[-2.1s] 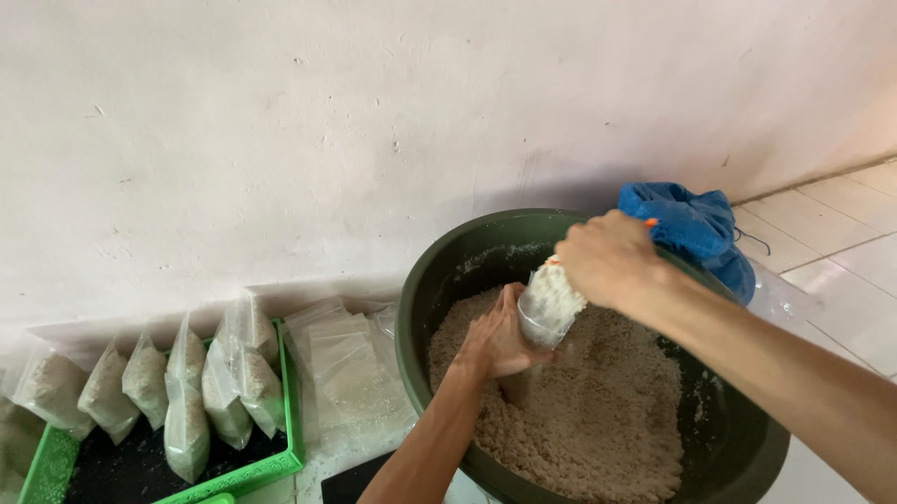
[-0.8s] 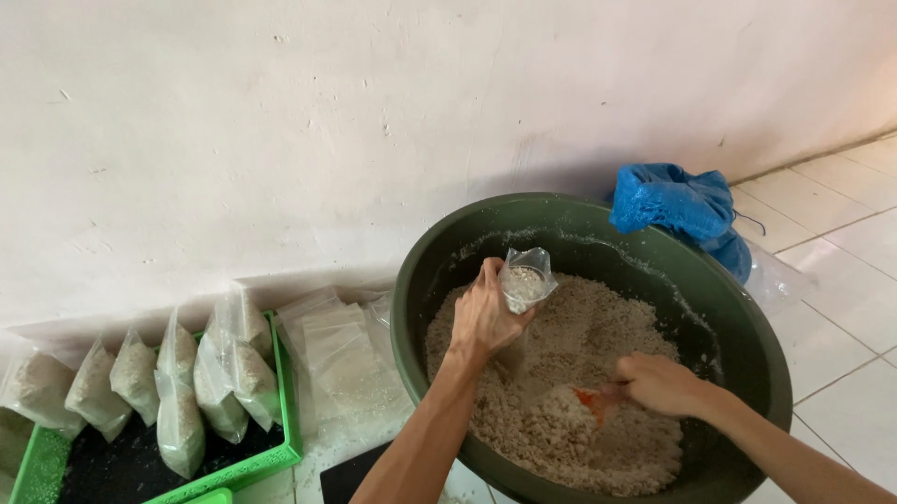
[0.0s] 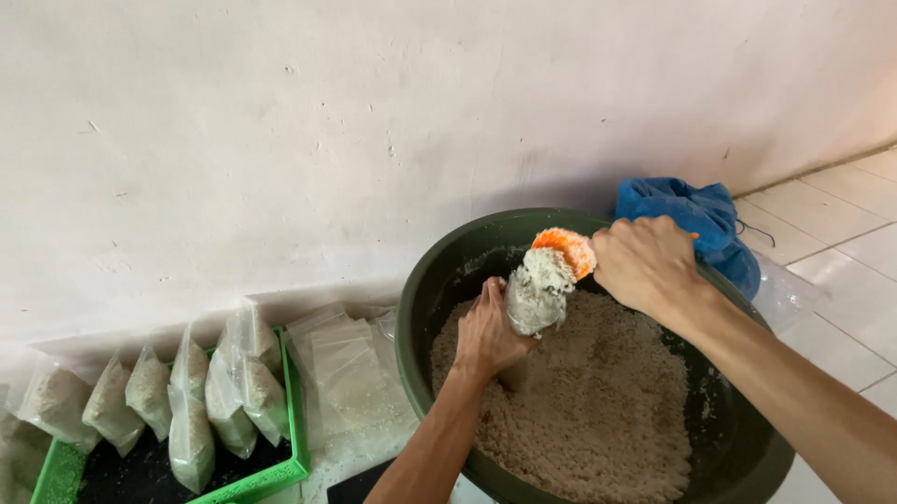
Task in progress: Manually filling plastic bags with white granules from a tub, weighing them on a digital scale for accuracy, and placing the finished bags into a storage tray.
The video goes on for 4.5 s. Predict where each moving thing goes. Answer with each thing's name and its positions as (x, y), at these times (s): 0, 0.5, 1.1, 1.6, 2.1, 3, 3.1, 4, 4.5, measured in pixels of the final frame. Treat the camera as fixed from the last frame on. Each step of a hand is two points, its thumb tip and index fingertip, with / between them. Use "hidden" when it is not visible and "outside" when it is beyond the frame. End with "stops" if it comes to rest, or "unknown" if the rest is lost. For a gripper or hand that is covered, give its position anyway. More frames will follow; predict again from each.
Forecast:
clear plastic bag of white granules: (533, 308) (523, 303) (518, 298) (549, 271) (550, 276) (557, 278) (560, 275) (533, 293) (501, 331)
orange plastic scoop: (577, 252) (575, 363) (593, 373) stops
left hand: (532, 342)/(507, 294) (531, 330)/(505, 284) (557, 321)/(503, 251) (557, 355)/(526, 300) (562, 363)/(522, 286) (509, 333)/(507, 283) (484, 314)/(484, 274) (468, 306)/(471, 288) (470, 309)/(476, 304)
right hand: (604, 245)/(633, 272) (595, 354)/(567, 319) (513, 372)/(520, 314) (513, 326)/(536, 282) (513, 324)/(543, 274) (525, 309)/(554, 256) (527, 305)/(561, 251) (507, 327)/(527, 277) (481, 378)/(494, 321)

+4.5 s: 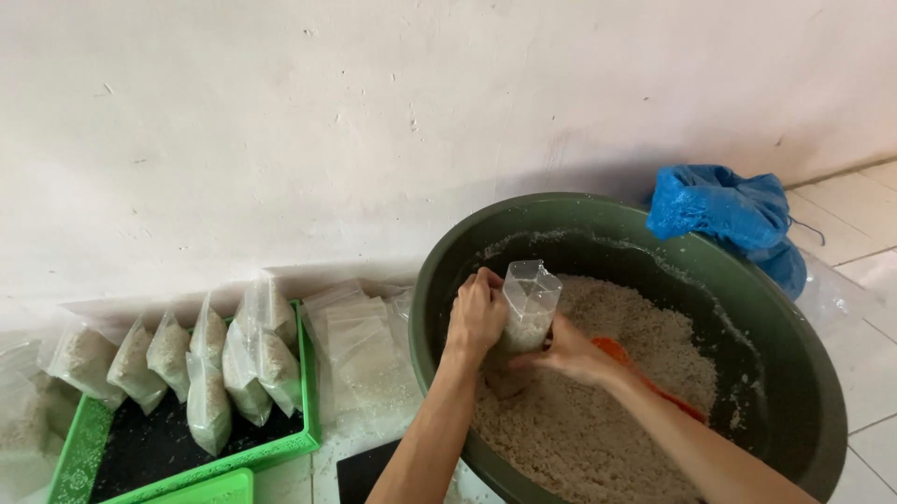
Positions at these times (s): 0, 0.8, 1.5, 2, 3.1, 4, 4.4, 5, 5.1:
clear plastic bag of white granules: (524, 319) (570, 259) (614, 254) (515, 316) (574, 268) (619, 264) (612, 256) (620, 279) (617, 283)
left hand: (493, 295)/(499, 290) (553, 326)/(541, 275) (510, 261)/(514, 285) (483, 268)/(489, 279) (557, 330)/(542, 282) (530, 302)/(538, 307) (514, 315)/(526, 299) (518, 322)/(529, 322) (521, 321)/(536, 316)
right hand: (501, 367)/(517, 308) (548, 316)/(591, 237) (556, 294)/(607, 241) (492, 359)/(516, 307) (539, 308)/(581, 248) (578, 269)/(635, 253) (574, 282)/(623, 245) (630, 278)/(612, 254) (636, 288)/(615, 261)

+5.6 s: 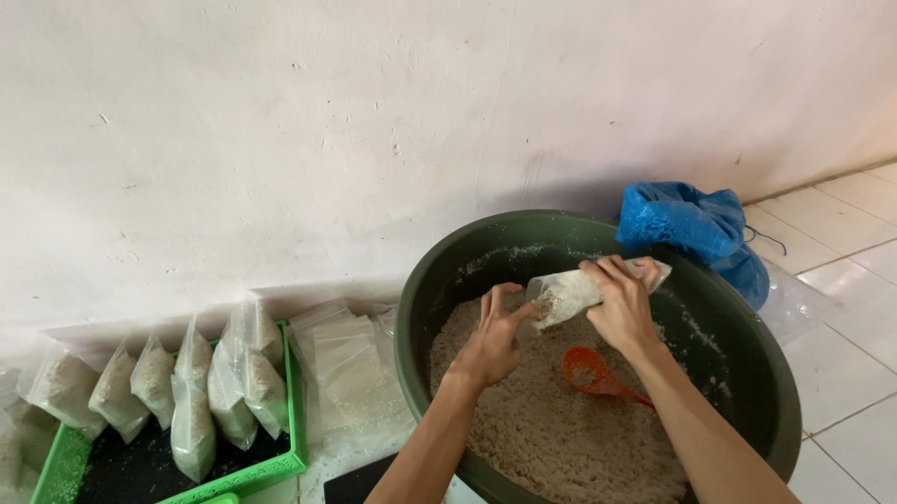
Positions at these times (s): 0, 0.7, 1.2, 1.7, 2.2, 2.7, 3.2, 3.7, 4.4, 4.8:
clear plastic bag of white granules: (584, 290) (579, 285) (577, 273) (574, 285) (569, 319) (575, 313) (572, 280) (505, 329) (538, 286) (562, 279)
left hand: (506, 337)/(538, 319) (562, 364)/(542, 293) (550, 342)/(526, 284) (513, 307)/(507, 274) (529, 309)/(531, 314) (505, 321)/(495, 328) (484, 299)/(492, 285) (473, 287)/(484, 285) (511, 285)/(510, 279) (524, 322)/(515, 310)
right hand: (602, 303)/(582, 272) (552, 305)/(584, 277) (538, 316)/(588, 257) (557, 327)/(589, 256) (567, 365)/(564, 298) (574, 357)/(578, 290) (540, 317)/(574, 272) (496, 371)/(507, 317) (519, 317)/(546, 269) (547, 303)/(578, 260)

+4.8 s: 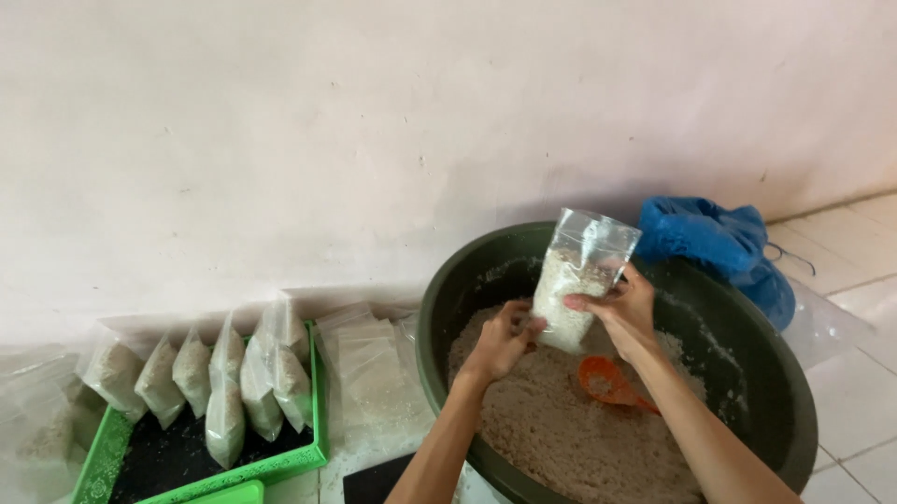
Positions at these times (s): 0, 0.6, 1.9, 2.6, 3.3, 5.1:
clear plastic bag of white granules: (577, 280) (406, 340) (386, 489) (383, 490) (383, 490) hidden
orange plastic scoop: (617, 388) (617, 388) (617, 388) (617, 388) (617, 388) (588, 318)
left hand: (540, 320)/(532, 310) (373, 414)/(361, 379) outside/(355, 501) outside/(352, 500) outside/(347, 493) unknown
right hand: (563, 302)/(594, 262) (385, 389)/(422, 313) outside/(390, 483) outside/(410, 465) outside/(412, 456) (604, 352)/(595, 317)

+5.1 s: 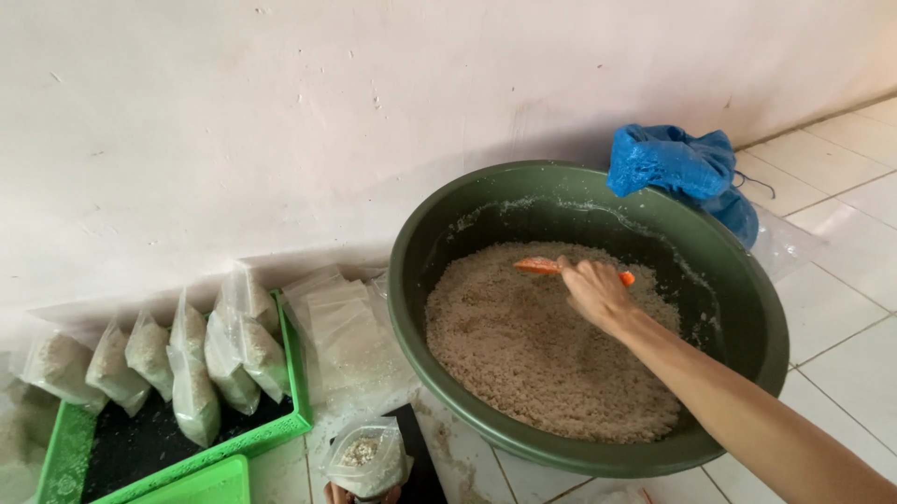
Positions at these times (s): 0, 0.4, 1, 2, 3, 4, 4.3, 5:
orange plastic scoop: (558, 267) (543, 309) (561, 304) (566, 296) (564, 302) (523, 308) (436, 391) (405, 424)
right hand: (575, 299)/(565, 265) (563, 317)/(563, 310) (591, 298)/(586, 313) (597, 290)/(599, 302) (596, 296)/(596, 310) (544, 306)/(556, 326) (472, 400)/(475, 417) (432, 433)/(425, 418)

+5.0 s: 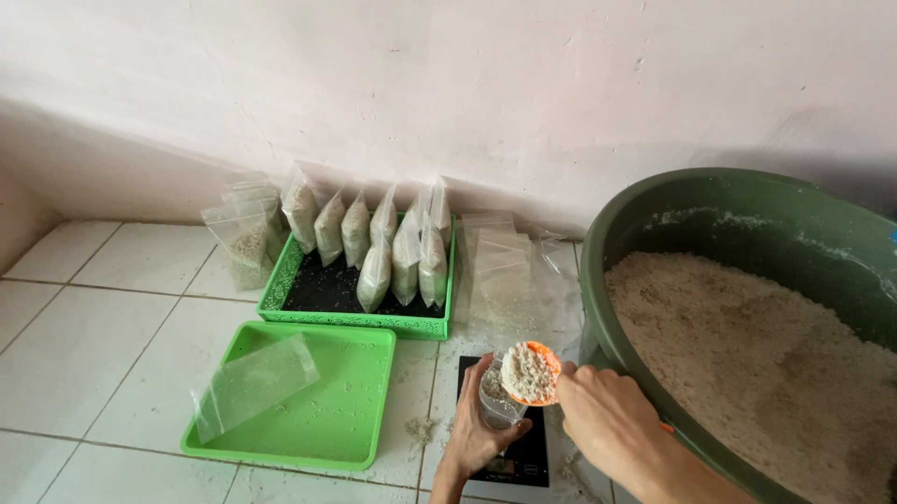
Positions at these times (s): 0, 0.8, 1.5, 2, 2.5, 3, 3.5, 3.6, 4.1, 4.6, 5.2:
orange plastic scoop: (547, 378) (527, 360) (783, 353) (737, 385) (760, 351) (787, 334) (641, 341) (604, 350) (536, 382) (531, 382) (740, 324)
left hand: (527, 427)/(492, 355) (522, 431)/(490, 356) (453, 427)/(466, 373) (449, 421)/(455, 381) (452, 418)/(452, 378) (454, 418)/(458, 377) (514, 457)/(482, 367) (519, 451)/(489, 365) (510, 444)/(482, 366) (513, 445)/(486, 367) (457, 424)/(472, 373)
right hand: (583, 396)/(577, 380) (538, 392)/(541, 403) (821, 364)/(844, 378) (772, 402)/(786, 404) (815, 373)/(811, 392) (822, 358)/(835, 379) (697, 373)/(691, 395) (663, 392)/(641, 388) (572, 405)/(572, 391) (577, 408)/(572, 392) (763, 330)/(779, 353)

